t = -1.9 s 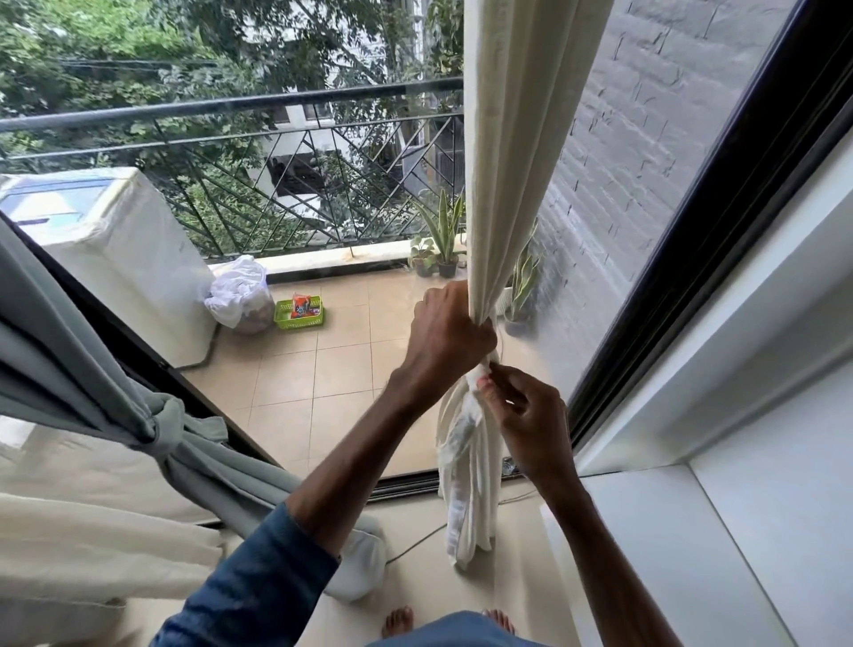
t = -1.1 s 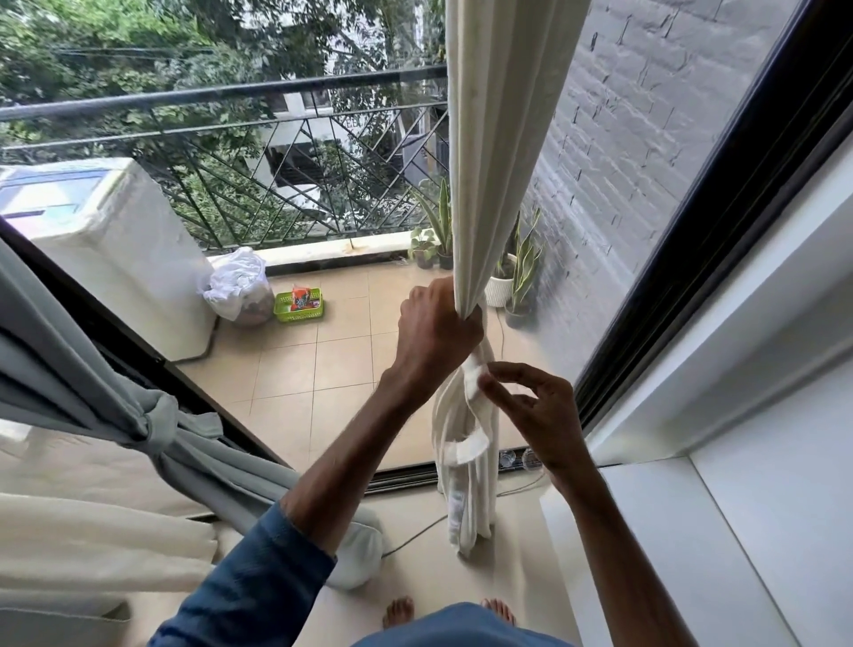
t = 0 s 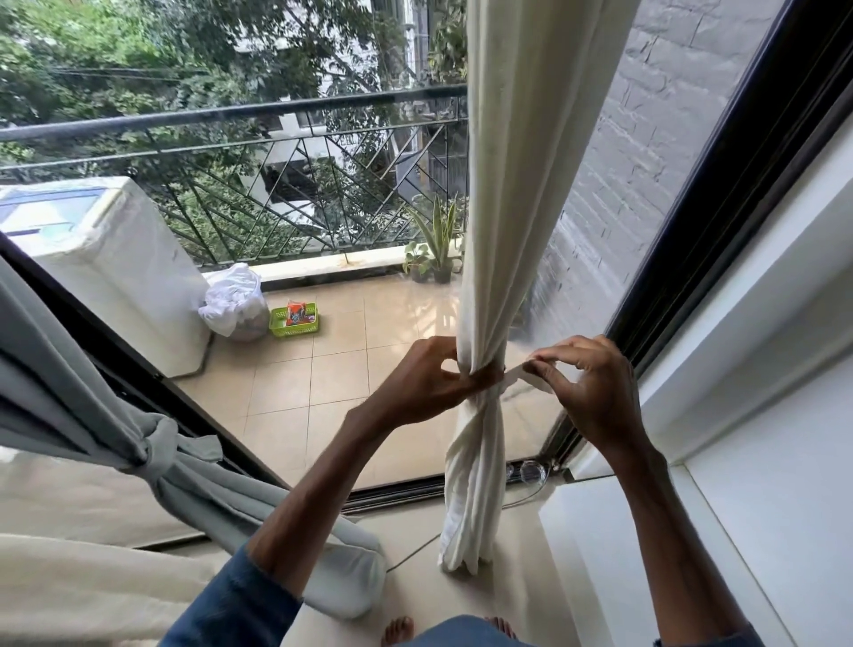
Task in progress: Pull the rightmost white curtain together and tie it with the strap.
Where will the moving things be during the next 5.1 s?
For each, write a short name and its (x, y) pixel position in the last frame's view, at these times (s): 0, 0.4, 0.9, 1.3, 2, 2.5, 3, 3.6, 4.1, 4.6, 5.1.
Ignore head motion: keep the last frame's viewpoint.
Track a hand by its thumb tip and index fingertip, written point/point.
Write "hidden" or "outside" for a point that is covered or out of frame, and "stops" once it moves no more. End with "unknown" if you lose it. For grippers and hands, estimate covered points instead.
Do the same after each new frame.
white curtain: (488, 313) (482, 317) (497, 323) (506, 326) (498, 314) (491, 307) (487, 311) (518, 336) (517, 337) (483, 313) (476, 304)
white fabric curtain strap: (516, 374) (509, 380) (498, 396) (506, 394) (479, 419) (482, 407) (499, 400) (505, 417) (503, 424) (474, 413) (486, 402)
left hand: (498, 369)/(498, 365) (489, 387)/(489, 373) (496, 393)/(496, 369) (508, 390)/(503, 372) (502, 362)/(472, 375) (497, 354)/(468, 364) (494, 367)/(479, 367) (505, 415)/(517, 399) (507, 409)/(497, 405) (485, 364)/(473, 369) (474, 353)/(459, 367)
right hand: (531, 361)/(532, 357) (517, 366)/(516, 360) (478, 378)/(479, 363) (488, 379)/(510, 385) (479, 402)/(485, 399) (471, 400)/(481, 408) (520, 400)/(521, 396) (494, 388)/(499, 389) (500, 404)/(495, 395) (474, 410)/(482, 403) (494, 413)/(495, 396)

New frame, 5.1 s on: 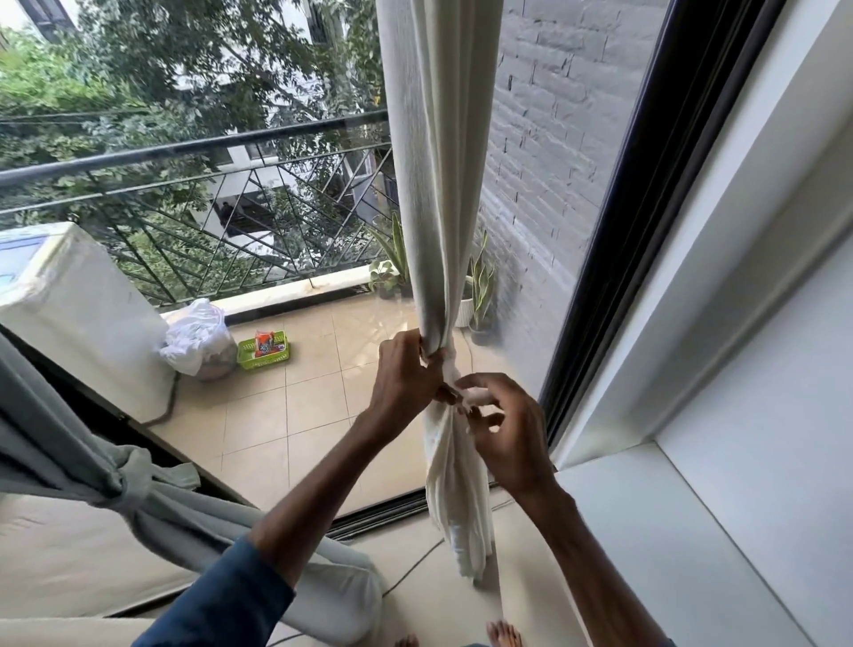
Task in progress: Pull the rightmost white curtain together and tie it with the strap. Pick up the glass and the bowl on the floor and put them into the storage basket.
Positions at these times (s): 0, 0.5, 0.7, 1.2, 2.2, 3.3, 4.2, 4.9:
white curtain: (437, 304) (444, 304) (444, 304) (446, 311) (443, 315) (430, 412) stops
white fabric curtain strap: (456, 394) (466, 379) (461, 381) (451, 381) (445, 388) (452, 386) hidden hidden
left hand: (439, 348)/(426, 362) (451, 352)/(441, 364) (446, 349)/(437, 364) (441, 365)/(445, 366) (462, 366)/(436, 379) (502, 417)/(499, 430) (500, 457)/(498, 463) (495, 481)/(493, 483)
right hand: (463, 401)/(463, 385) (477, 381)/(485, 361) (477, 379)/(474, 368) (463, 373)/(460, 363) (457, 376)/(459, 364) (501, 420)/(498, 414) (516, 467)/(513, 470) (517, 481)/(513, 484)

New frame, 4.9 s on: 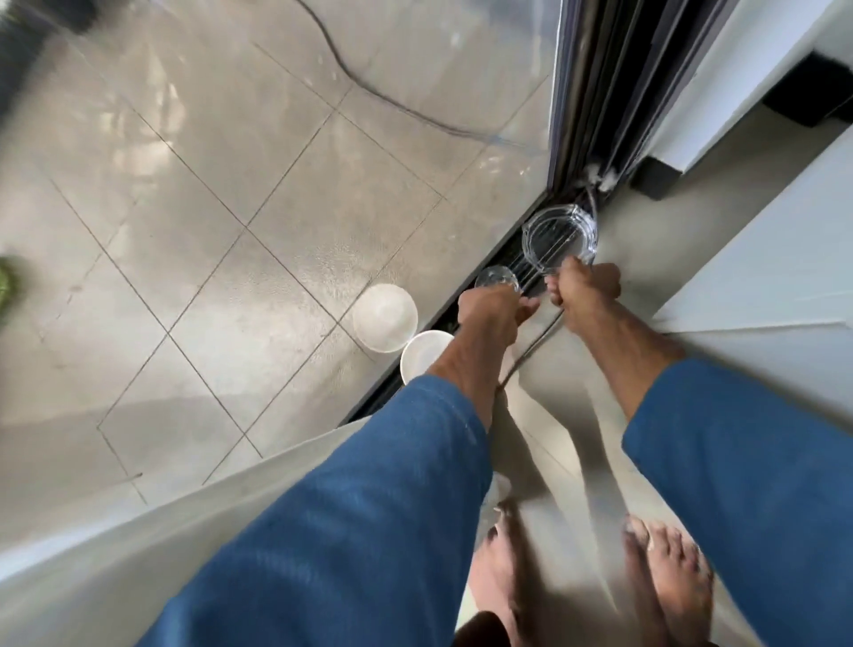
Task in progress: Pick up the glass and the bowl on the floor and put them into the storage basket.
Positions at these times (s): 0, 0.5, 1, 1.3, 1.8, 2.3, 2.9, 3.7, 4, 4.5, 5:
white curtain: (187, 540) (187, 540) (187, 540) (187, 540) (187, 540) (187, 540) (187, 540) (187, 540) (187, 540) outside outside
small clear drinking glass: (496, 283) (438, 512) hidden hidden hidden hidden hidden hidden hidden hidden hidden
clear glass bowl: (558, 239) (613, 418) hidden hidden hidden hidden hidden hidden hidden hidden hidden
left hand: (514, 301)/(509, 303) (452, 543)/(468, 559) unknown
right hand: (567, 262)/(557, 274) (615, 479)/(577, 506) unknown

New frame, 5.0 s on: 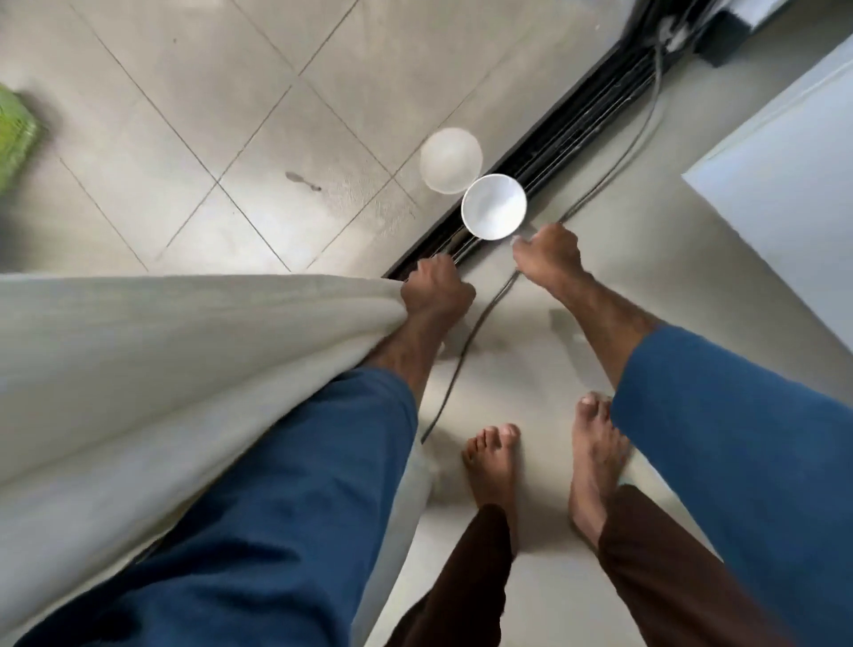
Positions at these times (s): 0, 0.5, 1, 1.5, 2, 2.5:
white curtain: (160, 394) (209, 377) hidden hidden hidden hidden
white bowl: (493, 207) (498, 222) (691, 220) hidden hidden hidden
left hand: (454, 285)/(441, 271) (454, 273)/(447, 263) (543, 341)/(558, 378) unknown
right hand: (518, 239)/(531, 247) (517, 251)/(509, 255) (732, 308)/(681, 366) unknown

